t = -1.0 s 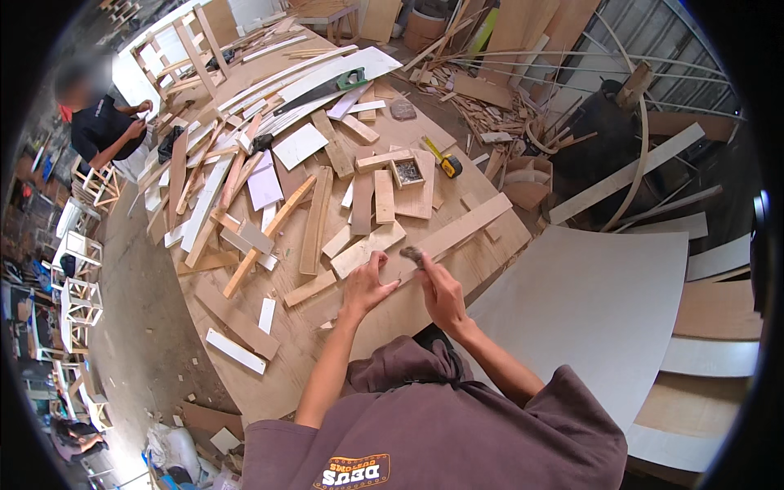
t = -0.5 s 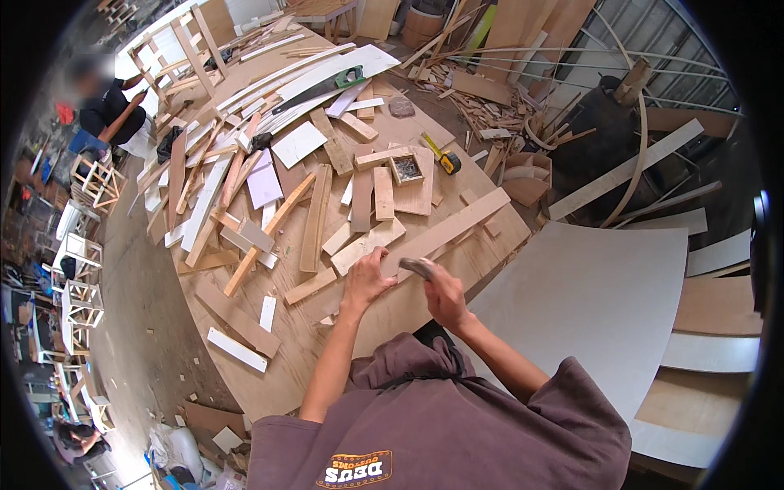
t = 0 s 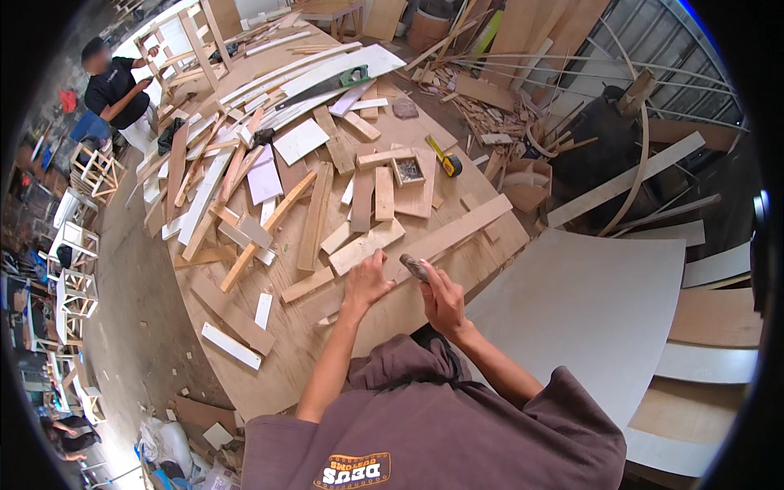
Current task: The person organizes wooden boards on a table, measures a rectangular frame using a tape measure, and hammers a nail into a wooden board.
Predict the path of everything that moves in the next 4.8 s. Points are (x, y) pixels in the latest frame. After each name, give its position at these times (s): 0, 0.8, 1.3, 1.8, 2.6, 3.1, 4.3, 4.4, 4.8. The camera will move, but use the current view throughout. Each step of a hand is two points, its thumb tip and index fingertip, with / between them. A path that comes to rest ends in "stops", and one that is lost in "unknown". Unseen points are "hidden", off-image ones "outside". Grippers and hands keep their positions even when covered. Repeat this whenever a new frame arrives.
claw hammer: (416, 269) (413, 271) (413, 274) (440, 271) (415, 284) (420, 272) (426, 276) (446, 283) (440, 269)
left hand: (394, 283)/(383, 260) (392, 281)/(382, 259) (391, 280)/(382, 259) (392, 281)/(380, 259) (367, 270)/(356, 281) (374, 266)/(364, 276) stops
right hand: (422, 285)/(421, 264) (420, 285)/(419, 263) (419, 288)/(420, 271) (433, 278)/(433, 272) (417, 292)/(412, 293) (418, 288)/(426, 273) (426, 292)/(427, 282) (441, 298)/(438, 291) (437, 283)/(442, 269)

